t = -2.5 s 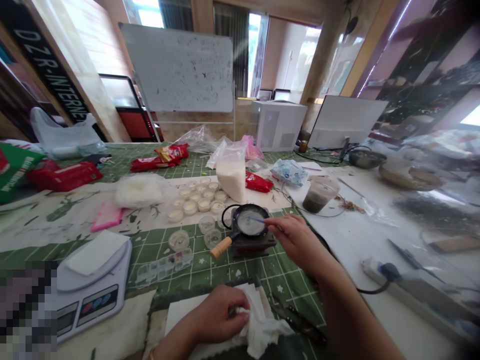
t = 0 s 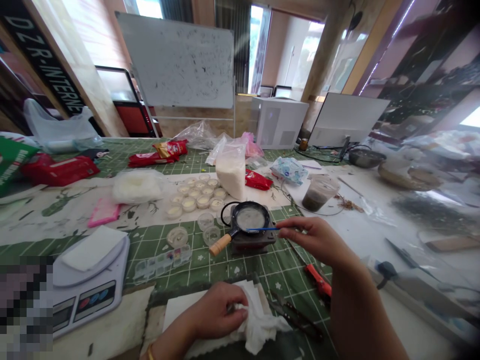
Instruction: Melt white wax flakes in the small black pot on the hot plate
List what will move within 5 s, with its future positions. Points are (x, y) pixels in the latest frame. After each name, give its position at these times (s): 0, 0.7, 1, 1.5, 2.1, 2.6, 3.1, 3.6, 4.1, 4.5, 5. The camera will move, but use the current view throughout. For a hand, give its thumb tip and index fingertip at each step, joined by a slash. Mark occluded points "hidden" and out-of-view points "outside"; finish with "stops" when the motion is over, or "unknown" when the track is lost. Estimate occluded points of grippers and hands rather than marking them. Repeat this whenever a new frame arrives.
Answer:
thin blue stirring stick: (267, 229) (276, 215) (276, 220) (266, 219) (279, 224) (266, 223) (258, 231) (255, 224) (255, 225) stops
right hand: (280, 228)/(273, 226) (283, 225)/(276, 223) (284, 225)/(277, 224) (281, 229)/(275, 228) (285, 231)/(279, 232) (282, 232)/(275, 233) (279, 235)/(272, 236) (270, 232)/(263, 230) stops

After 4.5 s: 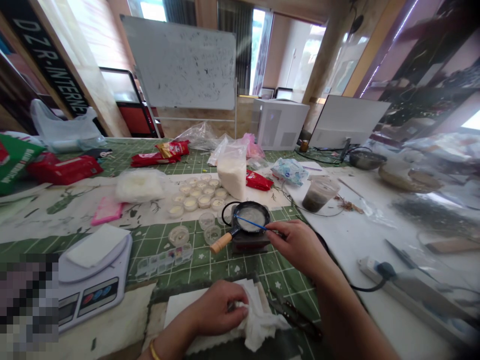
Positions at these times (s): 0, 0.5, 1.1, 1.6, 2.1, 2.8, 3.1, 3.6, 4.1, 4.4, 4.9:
thin blue stirring stick: (257, 225) (257, 227) (260, 224) (259, 226) (261, 231) (276, 221) (274, 218) (273, 223) (274, 216) (284, 206) (281, 210)
right hand: (271, 231)/(264, 230) (272, 232)/(265, 230) (272, 231)/(265, 230) (272, 232)/(265, 231) (278, 232)/(272, 235) (298, 223)/(295, 230) (295, 223)/(290, 222) (290, 224)/(285, 220) (292, 217)/(287, 211) (298, 206)/(293, 203) (295, 209)/(290, 207)

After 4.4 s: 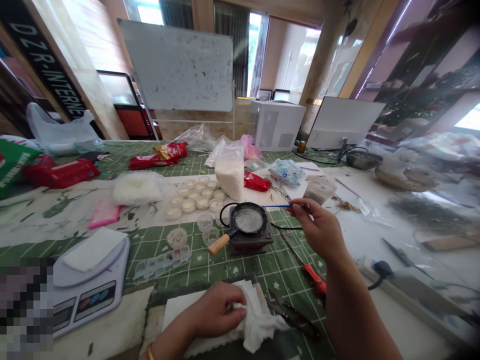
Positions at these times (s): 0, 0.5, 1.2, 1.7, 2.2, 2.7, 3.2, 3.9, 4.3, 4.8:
thin blue stirring stick: (281, 206) (278, 210) (273, 216) (258, 222) (270, 219) (271, 210) (263, 218) (267, 221) (275, 214) (282, 222)
right hand: (295, 206)/(290, 204) (291, 209)/(286, 207) (286, 215)/(280, 214) (275, 223)/(267, 220) (282, 218)/(274, 215) (281, 218)/(273, 214) (274, 226)/(265, 222) (275, 230)/(266, 225) (287, 219)/(281, 215) (294, 222)/(290, 221)

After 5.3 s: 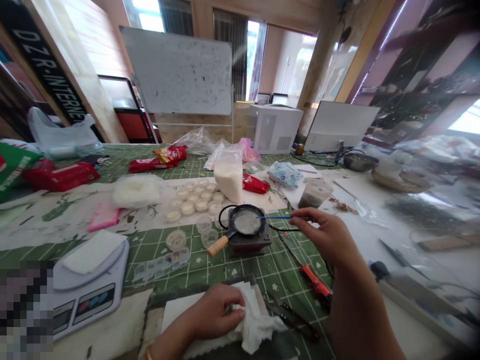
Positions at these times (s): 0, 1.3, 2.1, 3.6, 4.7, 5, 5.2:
thin blue stirring stick: (280, 217) (278, 216) (280, 213) (255, 231) (262, 223) (256, 223) (265, 228)
right hand: (295, 220)/(291, 219) (288, 221)/(283, 218) (292, 218)/(286, 214) (271, 235)/(262, 230) (273, 225)/(270, 222) (268, 225)/(263, 224) (272, 222)/(268, 223)

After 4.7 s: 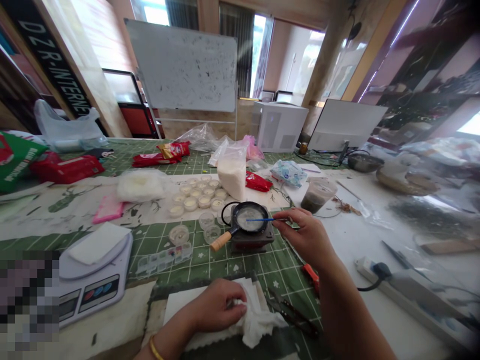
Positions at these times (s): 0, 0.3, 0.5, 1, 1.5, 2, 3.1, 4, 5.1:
thin blue stirring stick: (265, 220) (260, 221) (268, 225) (270, 212) (263, 223) (276, 213) (261, 226) (280, 222) (262, 213)

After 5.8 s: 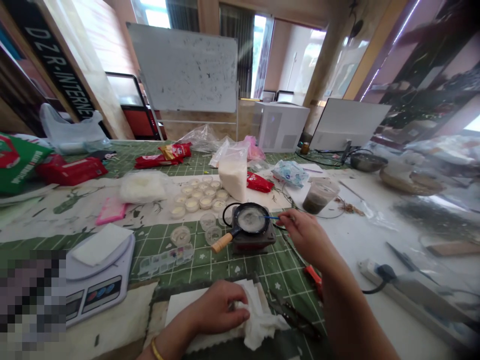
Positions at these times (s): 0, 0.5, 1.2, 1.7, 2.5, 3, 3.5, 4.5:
thin blue stirring stick: (275, 217) (260, 220) (267, 215) (267, 228) (259, 229) (278, 227) (272, 227) (264, 228)
right hand: (277, 220)/(272, 222) (275, 220)/(270, 222) (278, 220)/(273, 221) (277, 225)/(271, 226) (272, 232)/(267, 227) (282, 230)/(278, 224) stops

